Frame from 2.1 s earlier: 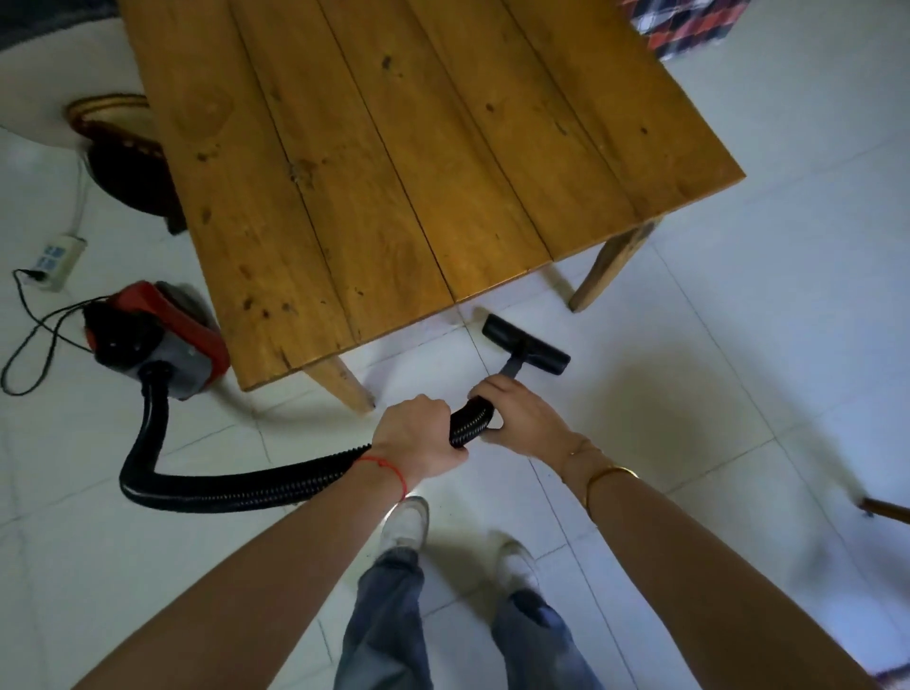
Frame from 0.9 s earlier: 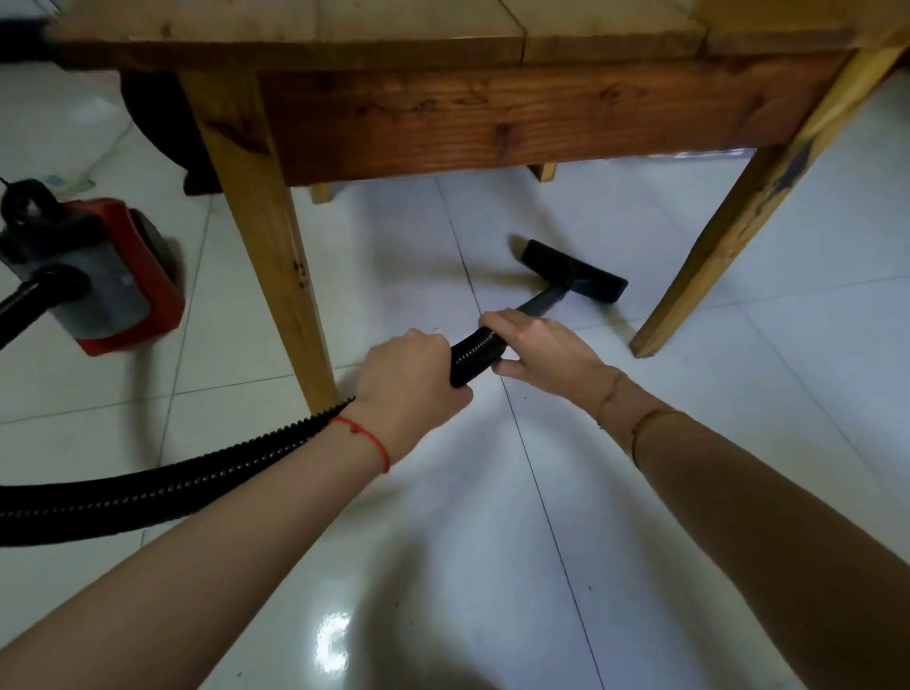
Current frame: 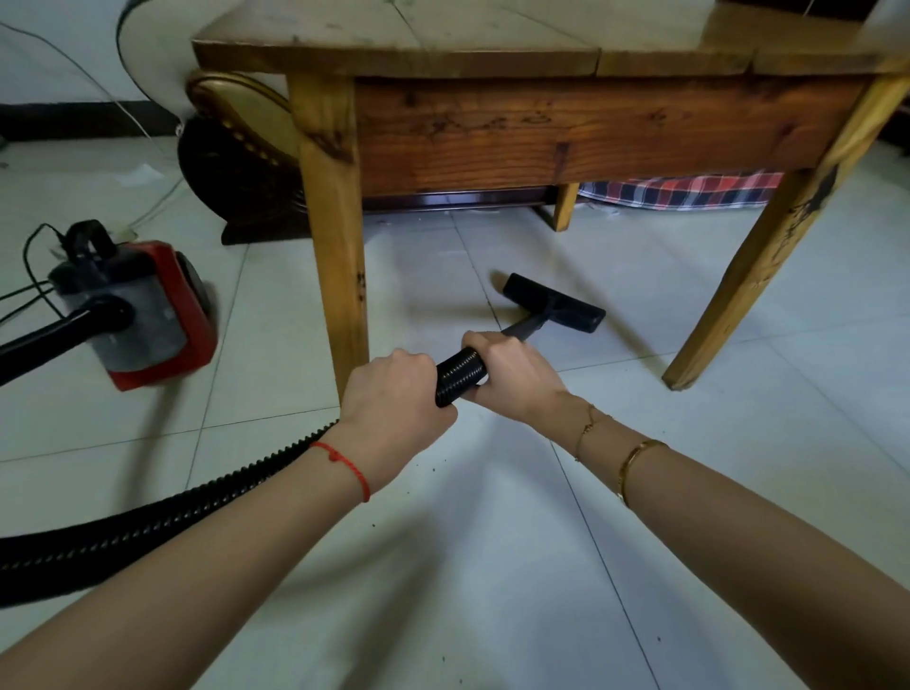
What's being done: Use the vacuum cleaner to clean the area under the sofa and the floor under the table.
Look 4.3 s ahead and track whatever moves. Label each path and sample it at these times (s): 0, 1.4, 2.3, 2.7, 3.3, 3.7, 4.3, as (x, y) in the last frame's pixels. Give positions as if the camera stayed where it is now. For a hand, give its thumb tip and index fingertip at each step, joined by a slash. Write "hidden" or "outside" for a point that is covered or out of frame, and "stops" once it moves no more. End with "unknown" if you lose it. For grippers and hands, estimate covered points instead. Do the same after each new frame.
black vacuum cleaner hose with floor nozzle: (459, 373) (501, 290) (400, 356) (434, 303) (435, 291) (415, 344) (381, 408)
left hand: (438, 388)/(423, 391) (492, 302)/(479, 297) (392, 377)/(378, 376) (429, 316)/(414, 312) (428, 302)/(417, 301) (409, 358)/(392, 356) (361, 431)/(343, 428)
right hand: (458, 383)/(472, 361) (496, 303)/(496, 290) (397, 367)/(391, 341) (431, 320)/(421, 300) (431, 307)/(423, 293) (414, 355)/(408, 335) (380, 411)/(402, 384)

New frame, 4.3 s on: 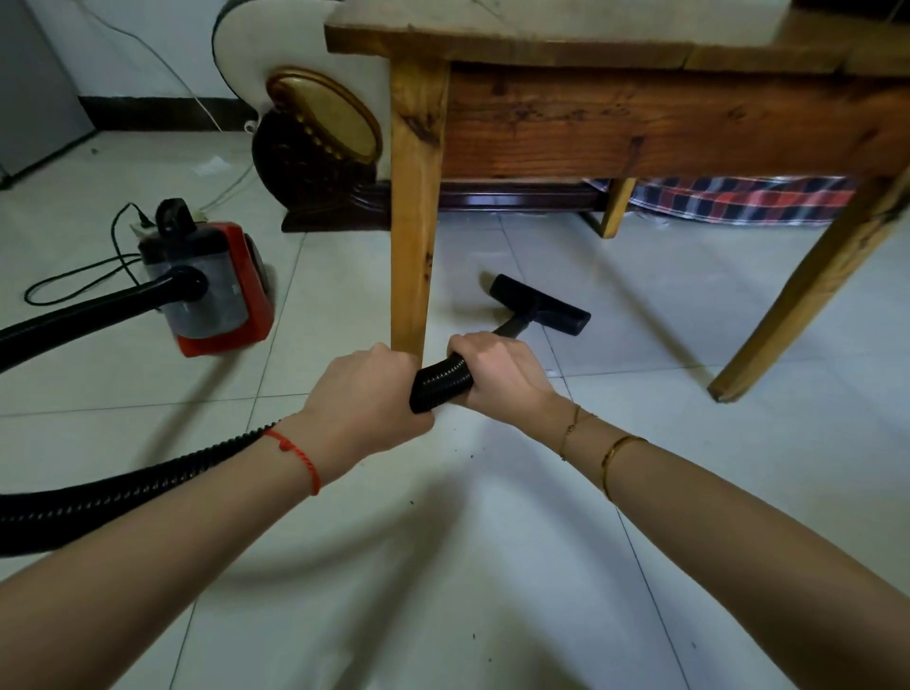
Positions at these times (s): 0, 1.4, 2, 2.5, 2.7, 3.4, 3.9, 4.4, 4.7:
black vacuum cleaner hose with floor nozzle: (442, 381) (611, 334) (521, 338) (539, 329) (568, 315) (548, 307) (471, 359) (452, 377) (493, 329)
left hand: (426, 399)/(408, 395) (593, 342)/(587, 336) (508, 346)/(498, 342) (527, 336)/(519, 333) (558, 322)/(550, 316) (538, 315)/(530, 311) (466, 368)/(450, 367) (448, 388)/(428, 382) (487, 338)/(475, 332)
right hand: (439, 386)/(460, 363) (608, 347)/(614, 329) (517, 346)/(530, 325) (535, 336)/(547, 314) (564, 322)/(569, 294) (542, 320)/(545, 296) (466, 367)/(470, 343) (450, 384)/(447, 357) (491, 343)/(485, 317)

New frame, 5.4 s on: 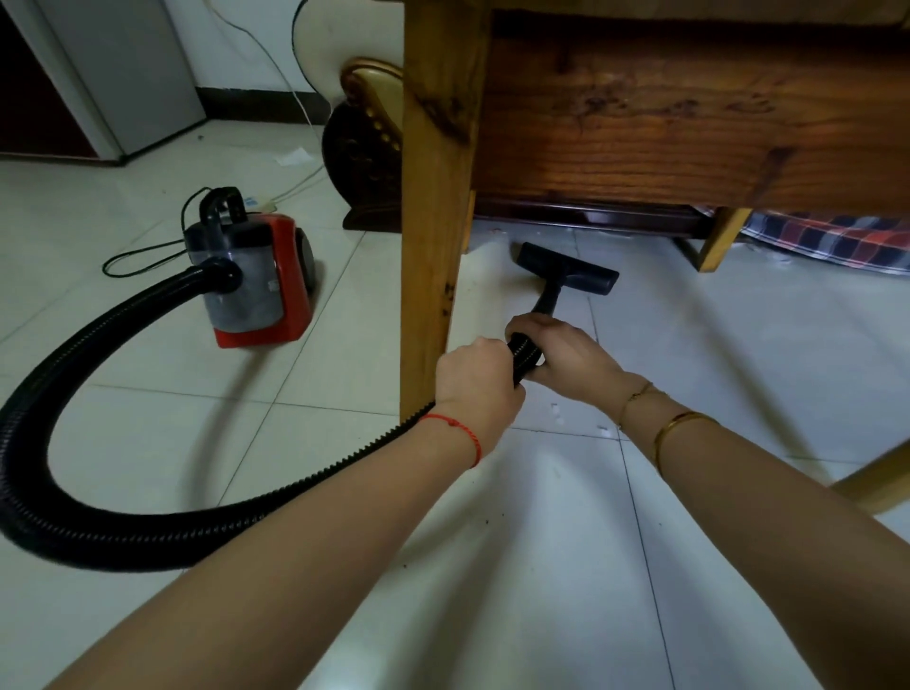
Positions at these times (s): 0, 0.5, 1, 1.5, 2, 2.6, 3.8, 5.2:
black vacuum cleaner hose with floor nozzle: (522, 356) (445, 434) (453, 467) (608, 432) (664, 423) (520, 429) (671, 371) (464, 416)
left hand: (511, 368)/(497, 357) (433, 461)/(406, 448) (424, 494)/(407, 474) (580, 443)/(573, 432) (637, 433)/(630, 420) (495, 445)/(480, 429) (651, 379)/(641, 367) (450, 437)/(432, 423)
right hand: (522, 370)/(515, 344) (447, 447)/(450, 412) (448, 467)/(473, 439) (599, 437)/(622, 420) (654, 431)/(672, 413) (523, 445)/(556, 425) (664, 383)/(668, 360) (457, 426)/(451, 394)

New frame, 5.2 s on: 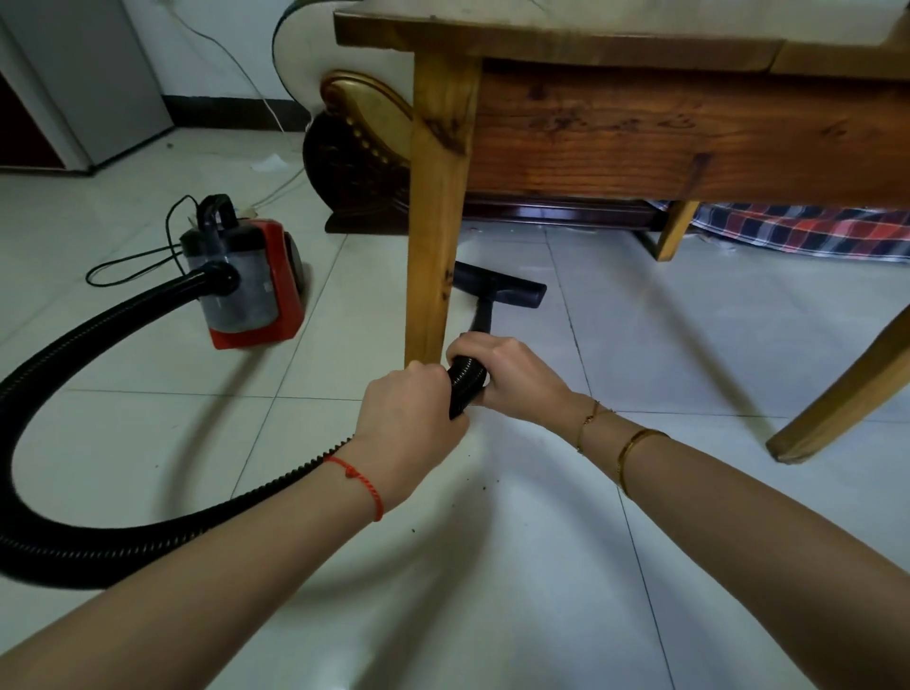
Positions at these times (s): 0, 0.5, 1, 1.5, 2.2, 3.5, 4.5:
black vacuum cleaner hose with floor nozzle: (465, 381) (495, 358) (550, 328) (567, 250) (782, 238) (312, 242) outside
left hand: (456, 396)/(440, 386) (482, 360)/(460, 361) (534, 307)/(475, 298) (565, 125)/(489, 155) (801, 165)/(728, 181) (242, 159)/(272, 191) outside/(891, 180)
right hand: (457, 392)/(451, 365) (497, 383)/(484, 348) (553, 370)/(539, 331) (576, 336)/(537, 273) (772, 300)/(747, 272) (291, 309)/(365, 263) outside

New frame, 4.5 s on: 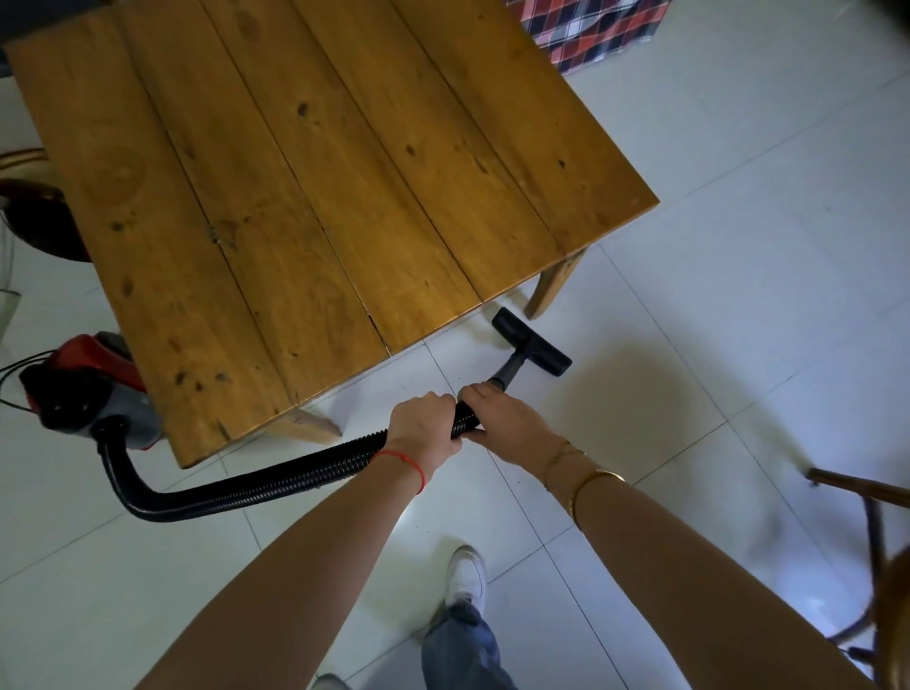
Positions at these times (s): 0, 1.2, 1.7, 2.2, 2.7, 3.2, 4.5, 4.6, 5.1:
black vacuum cleaner hose with floor nozzle: (464, 417) outside (126, 680) (286, 535) (273, 548) (62, 668) outside outside (5, 331)
left hand: (457, 425)/(443, 406) outside outside/(91, 677) (265, 547)/(261, 535) (255, 561)/(247, 551) outside/(23, 683) outside outside outside
right hand: (462, 427)/(463, 405) outside (151, 685)/(143, 656) (295, 542)/(291, 519) (285, 549)/(281, 526) (91, 665)/(87, 639) outside (6, 431)/outside (40, 334)/(17, 323)

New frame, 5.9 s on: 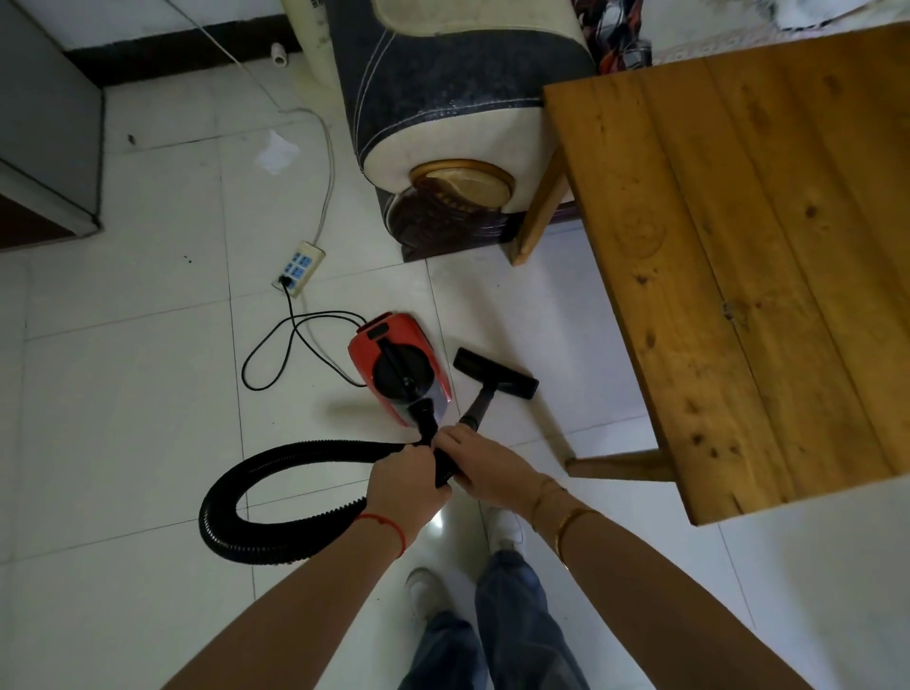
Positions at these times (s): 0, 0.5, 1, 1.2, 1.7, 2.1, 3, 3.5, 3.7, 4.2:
black vacuum cleaner hose with floor nozzle: (444, 464) (428, 459) (454, 349) (463, 316) (458, 327) (404, 391) (463, 407) (539, 401) (530, 410) (438, 470)
left hand: (443, 471)/(432, 465) (424, 464)/(413, 457) (460, 351)/(440, 347) (467, 319)/(450, 318) (460, 330)/(441, 327) (398, 398)/(387, 383) (451, 404)/(449, 396) (530, 399)/(522, 392) (520, 408)/(513, 400) (429, 466)/(425, 455)
right hand: (453, 468)/(433, 448) (441, 460)/(423, 442) (463, 353)/(443, 335) (471, 321)/(453, 307) (463, 332)/(448, 318) (414, 398)/(403, 381) (465, 416)/(465, 394) (535, 409)/(538, 392) (526, 419)/(527, 401) (434, 479)/(442, 460)

